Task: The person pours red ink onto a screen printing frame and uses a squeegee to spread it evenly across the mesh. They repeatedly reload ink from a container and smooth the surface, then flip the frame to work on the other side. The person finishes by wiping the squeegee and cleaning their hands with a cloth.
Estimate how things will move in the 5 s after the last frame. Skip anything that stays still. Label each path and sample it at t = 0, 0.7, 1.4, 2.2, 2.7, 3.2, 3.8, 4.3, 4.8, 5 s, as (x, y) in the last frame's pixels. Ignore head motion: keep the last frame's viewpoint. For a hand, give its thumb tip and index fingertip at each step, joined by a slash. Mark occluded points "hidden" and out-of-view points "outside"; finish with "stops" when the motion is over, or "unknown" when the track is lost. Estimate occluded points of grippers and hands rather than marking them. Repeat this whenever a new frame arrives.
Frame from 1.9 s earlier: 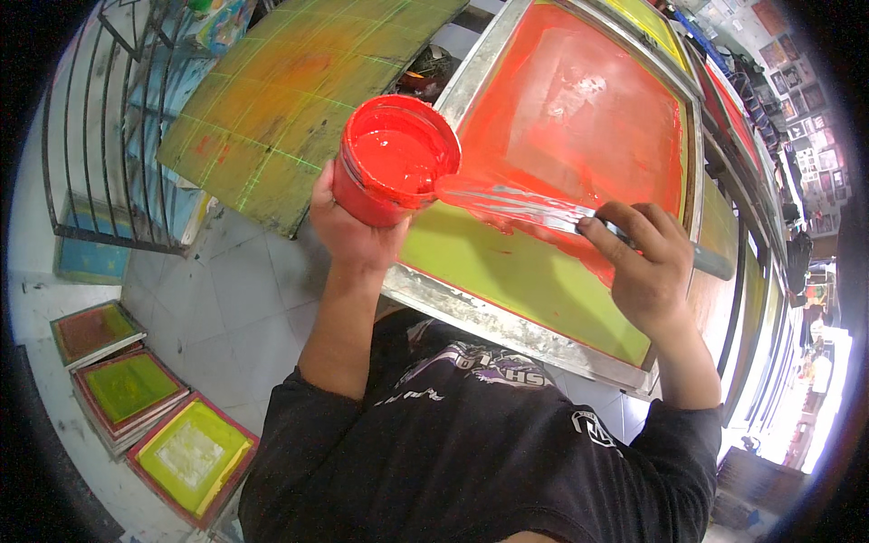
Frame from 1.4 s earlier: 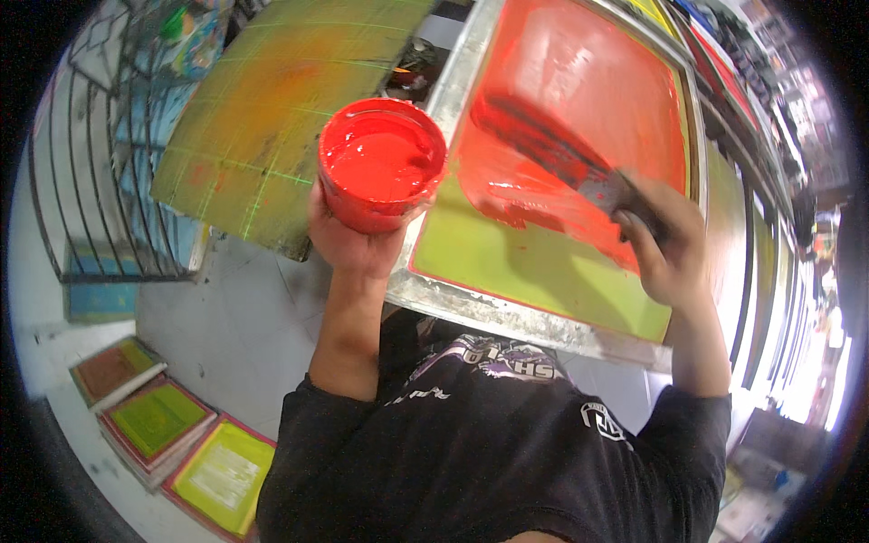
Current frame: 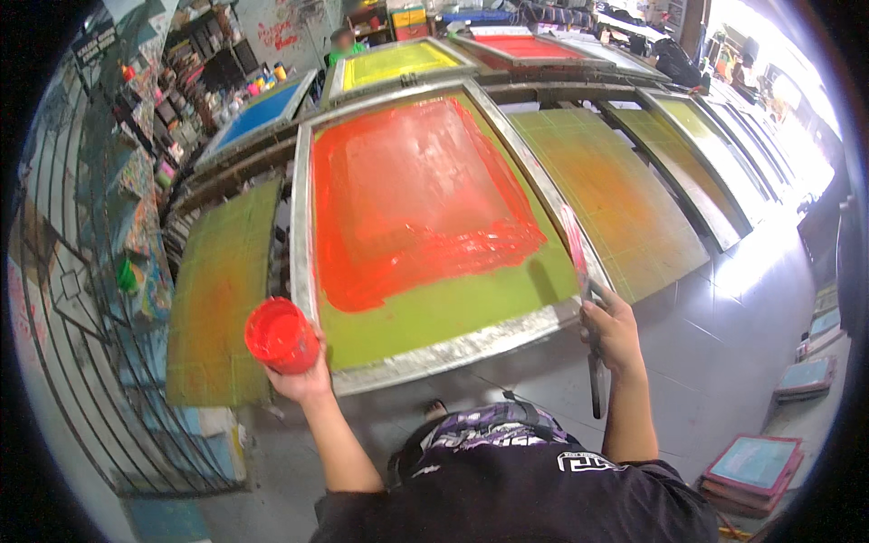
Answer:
red plastic ink tub: (282, 337) (264, 348) (286, 366) (282, 363) (283, 364) (286, 365) (283, 362) (283, 364) (279, 358) (278, 356)
long metal ink spatula: (585, 282) (555, 238) (375, 136) (380, 137) (366, 146) (359, 158) (363, 185) (364, 216) (396, 258) (394, 248)
left hand: (259, 354)/(272, 320) (250, 367)/(256, 330) (260, 386)/(268, 348) (259, 382)/(270, 341) (260, 386)/(269, 345) (260, 385)/(267, 350) (265, 382)/(267, 347) stops
right hand: (586, 303)/(587, 278) (564, 258)/(559, 230) (385, 137)/(378, 130) (389, 143)/(388, 143) (375, 151)/(373, 150) (368, 162)/(363, 159) (379, 184)/(366, 179) (385, 207)/(366, 207) (414, 250)/(386, 256) (418, 237)/(390, 241)

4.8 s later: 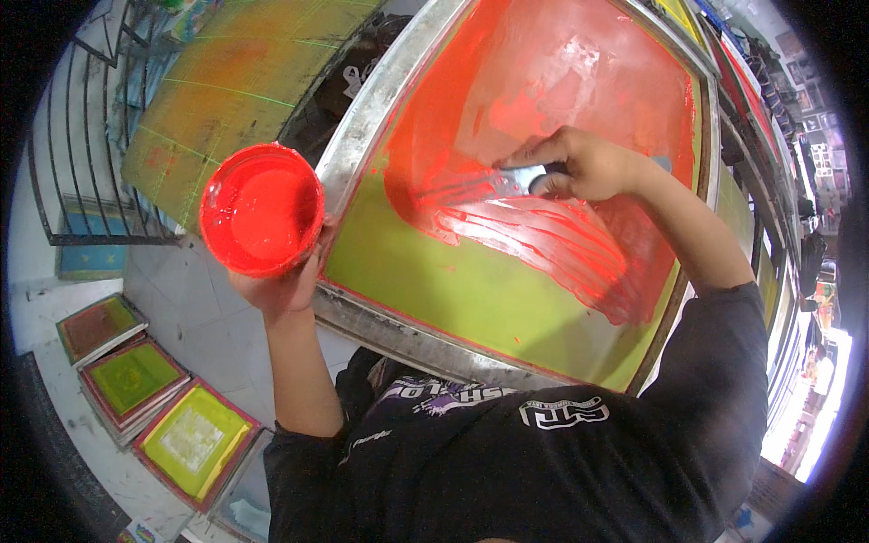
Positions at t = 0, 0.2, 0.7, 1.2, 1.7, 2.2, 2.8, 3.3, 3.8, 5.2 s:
red plastic ink tub: (262, 210) (262, 208) (316, 202) (262, 216) (246, 223) stops
long metal ink spatula: (513, 182) (529, 179) (476, 195) (579, 102) (645, 157) (633, 172) (626, 160) (628, 167) (617, 186) (672, 202)
left hand: (220, 241)/(255, 173) (216, 240)/(258, 174) (243, 232)/(281, 168) (215, 247)/(247, 183) (201, 252)/(239, 180) (212, 244)/(245, 172) (205, 246)/(246, 175) (211, 249)/(247, 178) (213, 239)/(251, 172) (211, 238)/(248, 174)
right hand: (541, 192)/(505, 168) (569, 200)/(532, 165) (551, 226)/(490, 205) (596, 144)/(588, 103) (662, 181)/(659, 144) (643, 192)/(646, 165) (641, 183)/(639, 157) (643, 186)/(639, 160) (630, 203)/(622, 178) (675, 222)/(680, 201)

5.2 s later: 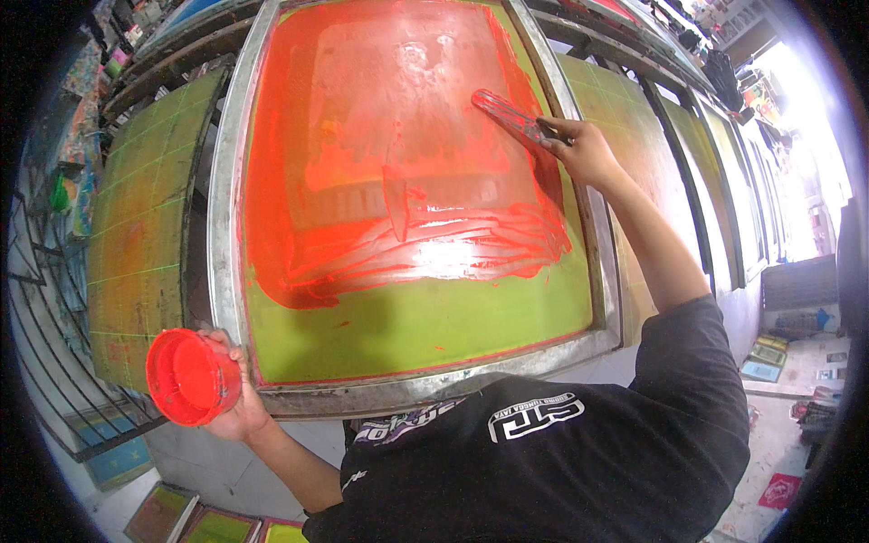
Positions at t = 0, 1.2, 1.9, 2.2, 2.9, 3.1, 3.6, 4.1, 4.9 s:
red plastic ink tub: (193, 377) (197, 378) (221, 347) (192, 372) (190, 384) (192, 384) (194, 382) (202, 384) (209, 387)
long metal ink spatula: (532, 129) (514, 159) (421, 266) (488, 168) (537, 210) (517, 208) (455, 210) (398, 235) (380, 208)
left hand: (175, 397)/(174, 337) (172, 408)/(176, 336) (190, 390)/(187, 337) (171, 415)/(169, 339) (176, 402)/(178, 340) (175, 402)/(178, 339) (174, 403)/(175, 339) (184, 417)/(182, 348) (194, 432)/(190, 356)
right hand: (546, 144)/(540, 123) (527, 169)/(510, 148) (459, 255)/(414, 240) (515, 180)/(491, 157) (560, 219)/(540, 197) (543, 216)/(521, 194) (484, 211)/(454, 192) (418, 242)/(397, 225) (404, 216)/(380, 194)

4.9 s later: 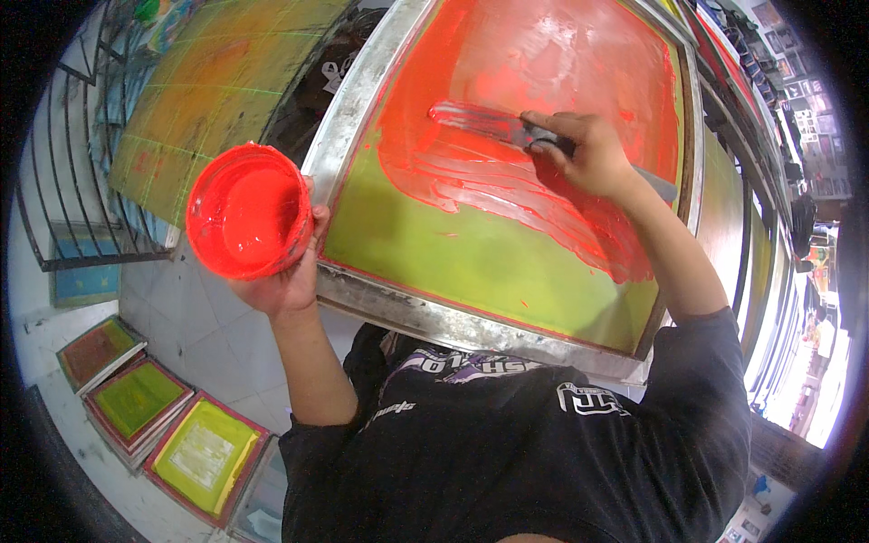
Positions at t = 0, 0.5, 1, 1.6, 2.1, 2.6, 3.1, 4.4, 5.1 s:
red plastic ink tub: (250, 212) (285, 194) (302, 202) (308, 214) (305, 227) (284, 241) (285, 263) (434, 433) (261, 251)
long metal ink spatula: (523, 133) (520, 141) (520, 179) (516, 205) (457, 232) (508, 272) (546, 198) (576, 433) (446, 301)
left hand: (202, 254)/(245, 170) (225, 237)/(257, 169) (229, 247)/(259, 175) (239, 254)/(265, 187) (240, 268)/(261, 200) (229, 296)/(240, 222) (241, 299)/(265, 233) (397, 444)/(452, 416) (211, 261)/(278, 203)
right hand: (542, 153)/(529, 122) (552, 175)/(521, 124) (576, 209)/(537, 180) (578, 221)/(539, 217) (501, 253)/(472, 216) (542, 284)/(520, 252) (570, 247)/(555, 197) (581, 449)/(593, 423) (461, 328)/(468, 286)

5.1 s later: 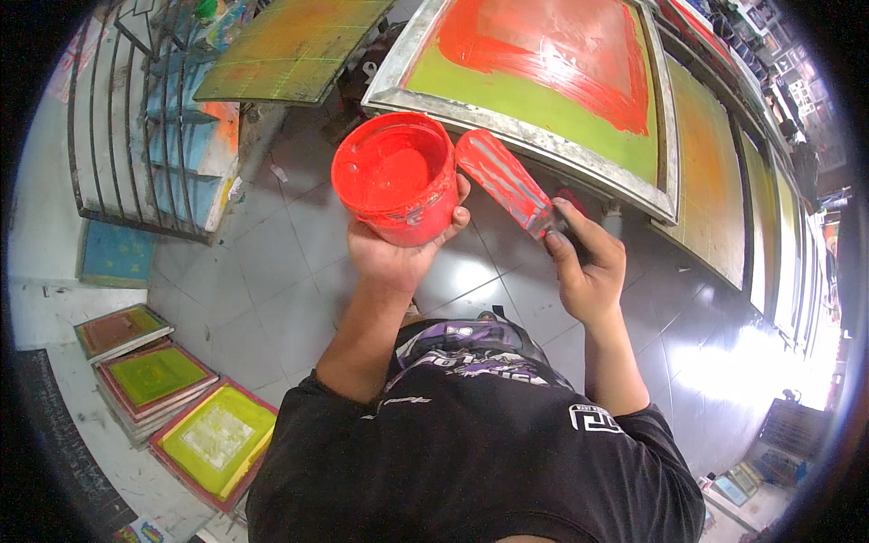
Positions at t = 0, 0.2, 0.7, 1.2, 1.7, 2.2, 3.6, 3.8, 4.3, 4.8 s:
red plastic ink tub: (395, 178) (389, 176) (403, 185) (393, 198) (392, 209) (396, 226) (417, 230) (418, 232) (415, 248) (411, 259)
long metal ink spatula: (538, 217) (534, 213) (543, 225) (533, 251) (523, 280) (540, 281) (556, 295) (556, 302) (556, 292) (553, 319)
left hand: (348, 182)/(414, 144) (341, 184)/(407, 142) (359, 189)/(419, 154) (350, 211)/(402, 169) (352, 223)/(396, 183) (349, 239)/(405, 195) (358, 243)/(399, 204) (356, 247)/(393, 208) (353, 265)/(387, 222) (351, 277)/(387, 231)
right hand: (548, 239)/(553, 203) (546, 239)/(551, 201) (558, 249)/(562, 213) (543, 275)/(551, 240) (537, 305)/(543, 270) (549, 304)/(556, 270) (579, 319)/(573, 292) (577, 324)/(567, 296) (567, 319)/(577, 280) (573, 349)/(568, 322)

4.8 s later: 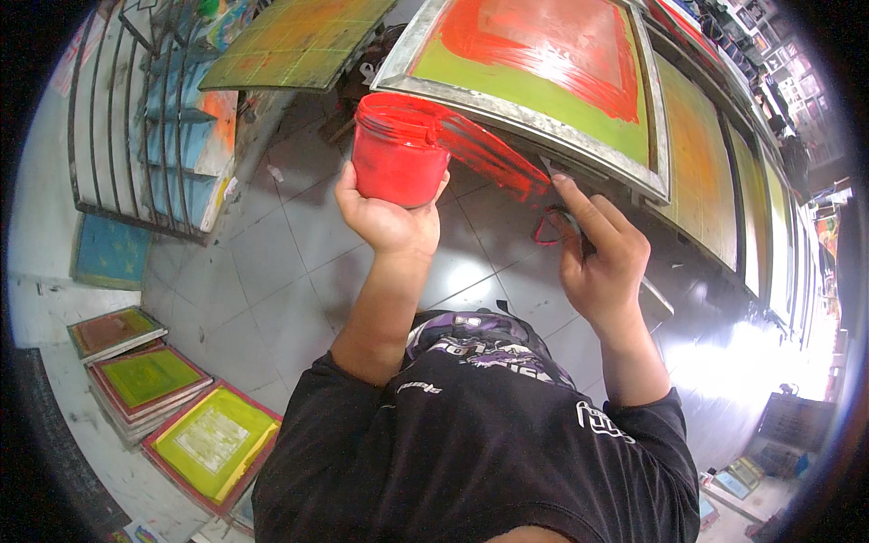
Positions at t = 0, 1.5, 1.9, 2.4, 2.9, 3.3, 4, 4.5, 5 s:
red plastic ink tub: (401, 149) (424, 159) (400, 161) (398, 149) (352, 131) (376, 134) (340, 142) (341, 133) (332, 111)
long metal ink spatula: (540, 186) (512, 165) (515, 216) (532, 167) (522, 207) (451, 128) (509, 179) (493, 166) (474, 195)
left hand: (343, 163)/(379, 127) (356, 156)/(404, 119) (333, 172)/(375, 131) (334, 161)/(374, 120) (297, 152)/(335, 105) (312, 152)/(347, 105) (298, 161)/(326, 118) (298, 149)/(328, 106) (292, 128)/(321, 89)
right hand: (567, 227)/(555, 180) (533, 192)/(525, 154) (527, 228)/(517, 203) (544, 197)/(532, 161) (534, 223)/(530, 201) (506, 184)/(455, 128) (568, 217)/(513, 175) (538, 199)/(500, 166) (470, 197)/(467, 195)

